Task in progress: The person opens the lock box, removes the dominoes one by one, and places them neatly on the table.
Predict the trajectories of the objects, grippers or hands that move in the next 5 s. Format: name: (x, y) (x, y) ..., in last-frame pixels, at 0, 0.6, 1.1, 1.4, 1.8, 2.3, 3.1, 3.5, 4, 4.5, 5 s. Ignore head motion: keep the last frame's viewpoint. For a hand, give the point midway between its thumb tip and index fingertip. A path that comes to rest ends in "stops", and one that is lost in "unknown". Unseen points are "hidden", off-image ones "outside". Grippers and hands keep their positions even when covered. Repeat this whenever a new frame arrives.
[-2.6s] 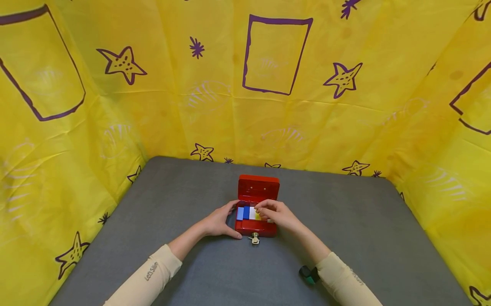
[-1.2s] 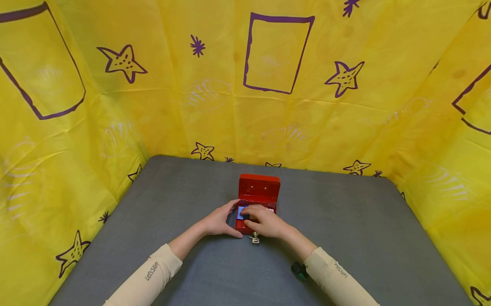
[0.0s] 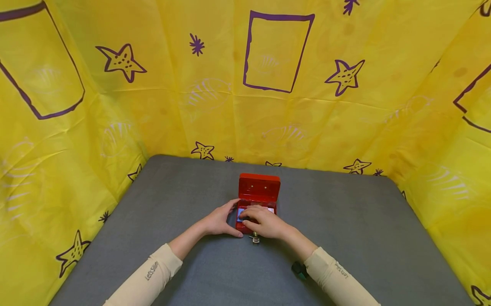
light blue domino: (240, 214) (240, 218) (240, 220) (240, 220) (240, 220) (240, 220) (242, 218) (246, 217) (250, 215) (256, 214) (264, 211)
right hand: (238, 223) (238, 224) (238, 222) (237, 222) (237, 222) (237, 223) (237, 221) (242, 219) (247, 217) (253, 214) (261, 211)

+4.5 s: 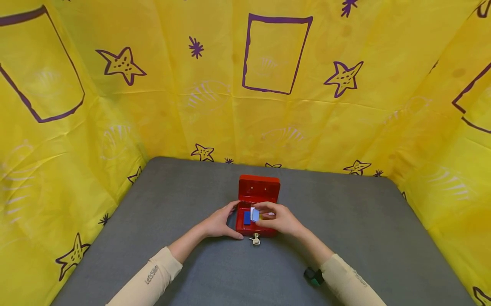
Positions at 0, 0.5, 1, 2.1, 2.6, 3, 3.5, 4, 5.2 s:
light blue domino: (255, 215) (264, 213) (272, 211) (282, 218) (282, 222) (282, 224) stops
right hand: (253, 216) (260, 213) (269, 212) (280, 218) (279, 224) (278, 226) (278, 227) (278, 227) (281, 219)

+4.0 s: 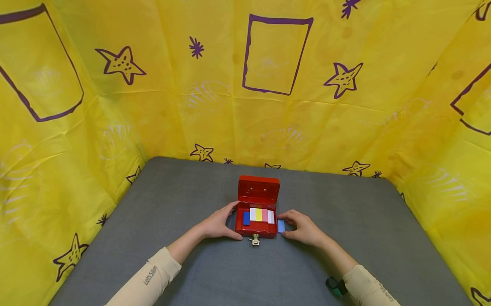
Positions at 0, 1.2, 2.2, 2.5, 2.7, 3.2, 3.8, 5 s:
right hand: (277, 228) (280, 220) (277, 215) (274, 213) (270, 213) (261, 214) (254, 216) (245, 219)

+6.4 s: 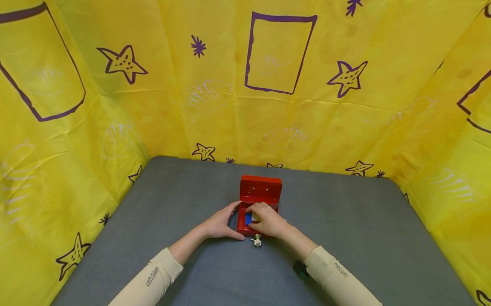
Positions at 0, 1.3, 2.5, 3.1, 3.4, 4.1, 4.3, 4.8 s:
dark blue domino: (249, 218) (245, 221) (255, 215) (266, 214) (272, 213) (285, 215) (289, 217) (293, 221)
right hand: (244, 221) (241, 223) (252, 217) (264, 215) (270, 214) (283, 216) (287, 218) (291, 223)

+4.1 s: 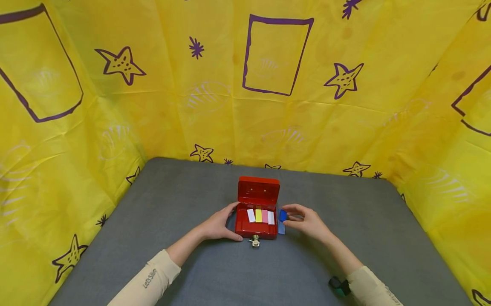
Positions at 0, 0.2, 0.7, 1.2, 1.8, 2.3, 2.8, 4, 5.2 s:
dark blue domino: (283, 216) (286, 218) (291, 222) stops
right hand: (281, 217) (284, 219) (288, 223) (287, 226) (287, 227) (288, 225) (286, 223) (274, 214) (255, 215)

